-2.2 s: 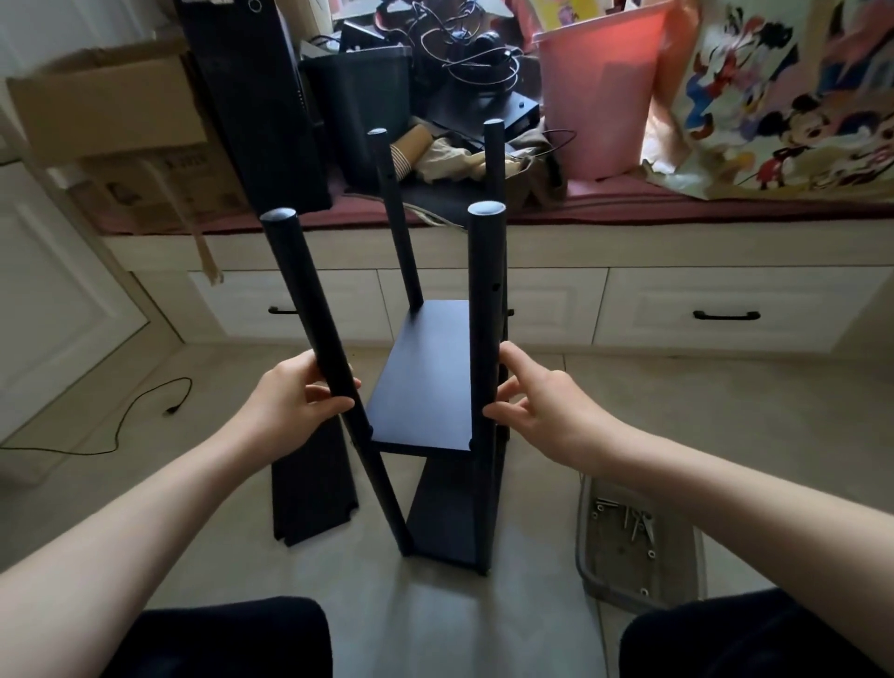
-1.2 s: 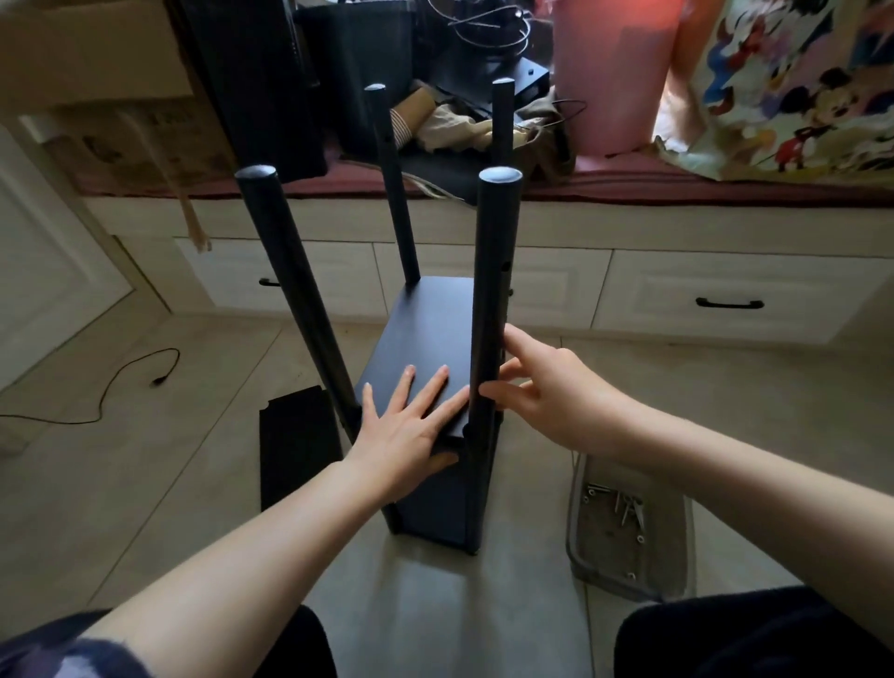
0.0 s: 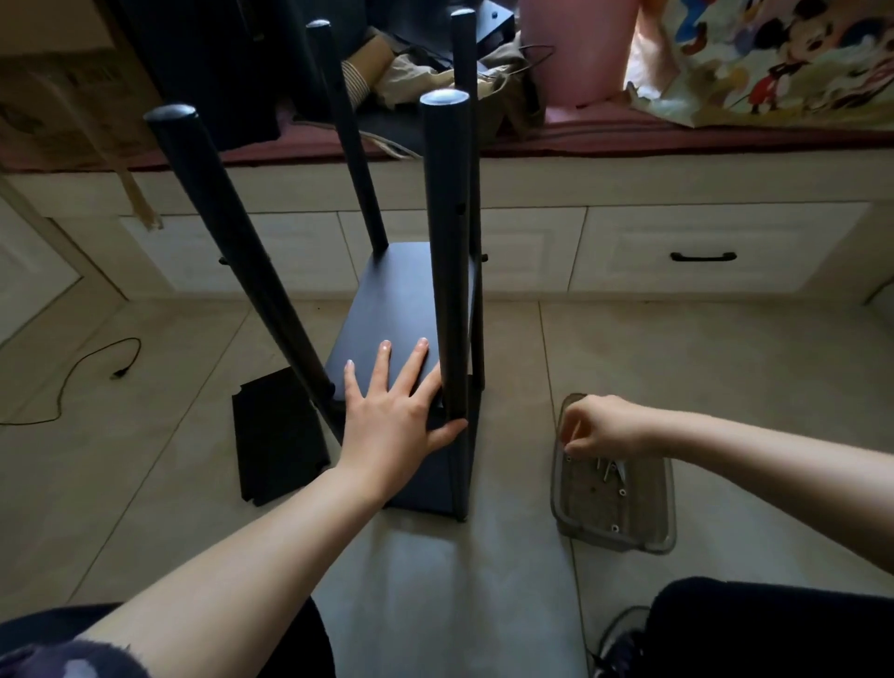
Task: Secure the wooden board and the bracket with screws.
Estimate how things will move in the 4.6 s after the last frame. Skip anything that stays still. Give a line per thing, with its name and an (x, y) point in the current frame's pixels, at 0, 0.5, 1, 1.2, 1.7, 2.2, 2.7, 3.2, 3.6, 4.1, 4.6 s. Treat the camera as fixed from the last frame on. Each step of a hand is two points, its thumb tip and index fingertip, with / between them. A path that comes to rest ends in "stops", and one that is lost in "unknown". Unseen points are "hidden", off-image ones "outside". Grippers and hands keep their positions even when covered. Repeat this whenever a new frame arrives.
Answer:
black shelf rack with four poles: (398, 324) (408, 325) (428, 315) (432, 314) (428, 314) (409, 318) stops
silver screw: hidden hidden hidden hidden hidden (548, 447) (515, 417) (494, 413) (483, 413) (486, 410) hidden
left hand: (463, 418)/(447, 350) (462, 418)/(447, 366) (455, 418)/(448, 359) (465, 411)/(454, 355) (462, 411)/(450, 359) (478, 407)/(463, 342) (455, 400)/(457, 359) (412, 423)/(415, 426) (441, 385)/(440, 392) (453, 389)/(451, 384) (455, 388)/(444, 385)
right hand: (560, 450)/(560, 442) (597, 480)/(606, 469) (601, 472)/(599, 468) (597, 464)/(593, 458) (576, 470)/(571, 469) (575, 452)/(582, 465) (525, 434)/(521, 449) (501, 428)/(500, 445) (491, 431)/(489, 445) (489, 417)/(489, 433) (477, 405)/(478, 428)

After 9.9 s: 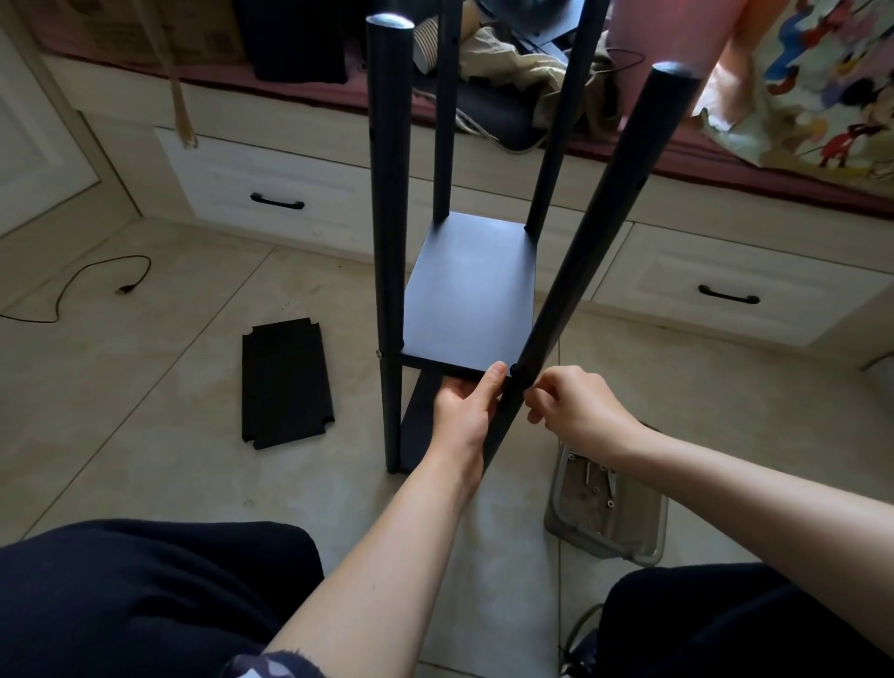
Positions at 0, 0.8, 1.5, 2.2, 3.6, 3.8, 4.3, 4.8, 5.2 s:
black shelf rack with four poles: (469, 292) (469, 293) (470, 292) (469, 293) (471, 294) (472, 292) (483, 296) (494, 297) (493, 298)
left hand: (501, 364)/(498, 357) (503, 366)/(498, 360) (500, 364)/(499, 360) (499, 363)/(496, 362) (517, 389)/(492, 345) (522, 382)/(491, 344) stops
right hand: (527, 386)/(525, 407) (522, 387)/(532, 408) (530, 387)/(524, 402) (526, 388)/(534, 395) (547, 420)/(546, 392) (581, 451)/(584, 439) (595, 497)/(603, 492) (601, 489)/(596, 479) (600, 482)/(594, 481)

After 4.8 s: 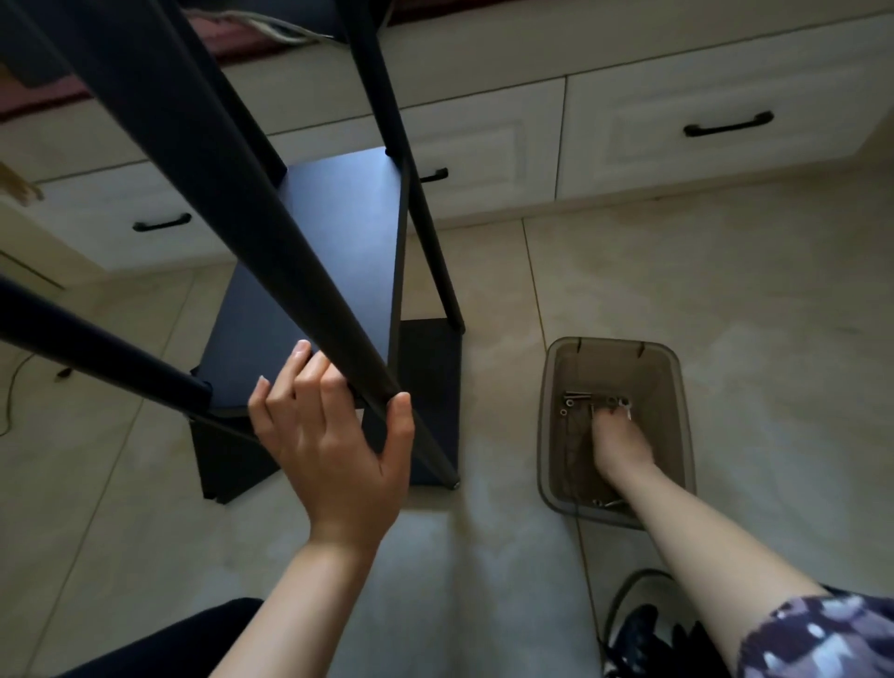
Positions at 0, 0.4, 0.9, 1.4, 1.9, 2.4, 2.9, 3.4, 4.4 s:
black shelf rack with four poles: (319, 280) (317, 282) (304, 283) (294, 282) (231, 271) (106, 309) (121, 411) (160, 456) (174, 454)
small metal nut: hidden hidden hidden (425, 390) hidden hidden hidden hidden (293, 457)
left hand: (394, 379)/(356, 356) (392, 380)/(357, 357) (395, 389)/(358, 369) (408, 393)/(340, 319) (295, 374)/(269, 323) (97, 391)/(56, 295) (139, 490)/(86, 444) (183, 528)/(151, 480) (209, 540)/(188, 476)
right hand: (610, 432)/(604, 419) (607, 426)/(602, 423) (583, 382)/(594, 387) (436, 369)/(430, 375) (357, 353)/(358, 363) (278, 374)/(290, 385) (282, 398)/(297, 407) (287, 427)/(293, 434) (290, 459)/(302, 460)

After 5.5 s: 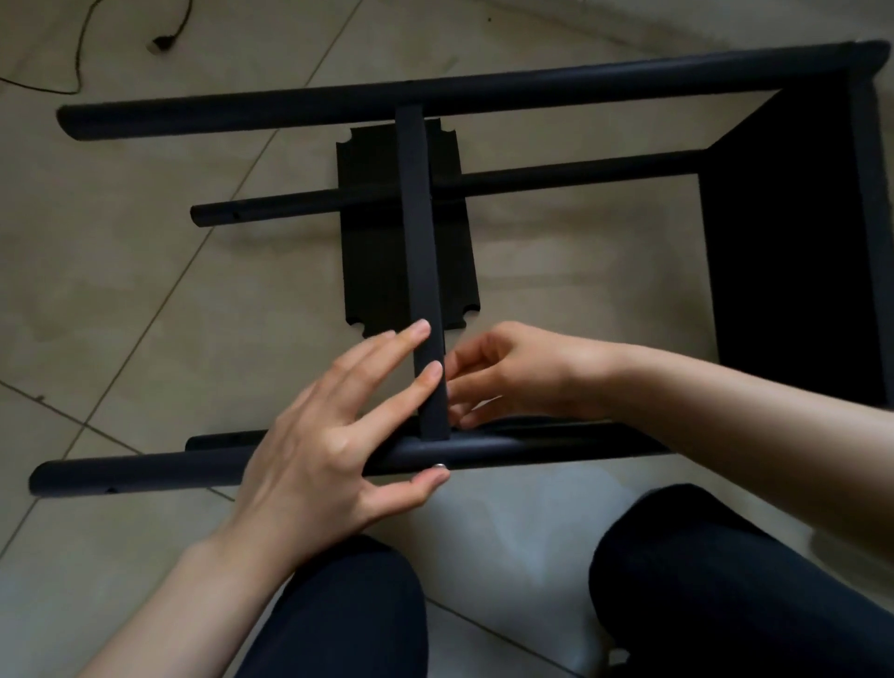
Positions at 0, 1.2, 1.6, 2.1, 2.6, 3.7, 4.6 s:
right hand: (441, 396)/(434, 400) (437, 416)/(443, 433) (433, 414)/(437, 435) (440, 421)/(447, 436) (433, 419)/(445, 434) (439, 421)/(443, 436) (430, 416)/(437, 432)

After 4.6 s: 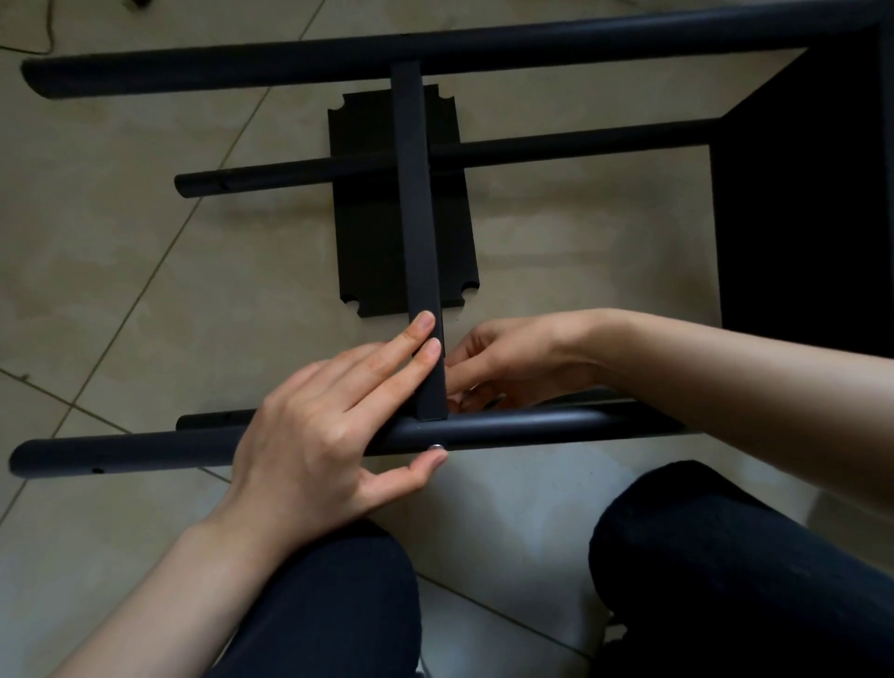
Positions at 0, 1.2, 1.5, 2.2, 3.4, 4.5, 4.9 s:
black shelf rack with four poles: (418, 243) (417, 242) (418, 243) (417, 244) (418, 243) (412, 270) (413, 279)
left hand: (441, 435)/(427, 338) (440, 434)/(425, 338) (441, 436)/(426, 340) (442, 437)/(425, 339) (442, 435)/(425, 338) (431, 447)/(424, 377) (382, 508)/(382, 483)
right hand: (429, 396)/(436, 412) (431, 401)/(444, 414) (436, 398)/(441, 412) (444, 403)/(442, 414) (439, 398)/(446, 413) (436, 364)/(440, 390) (438, 358)/(436, 364)

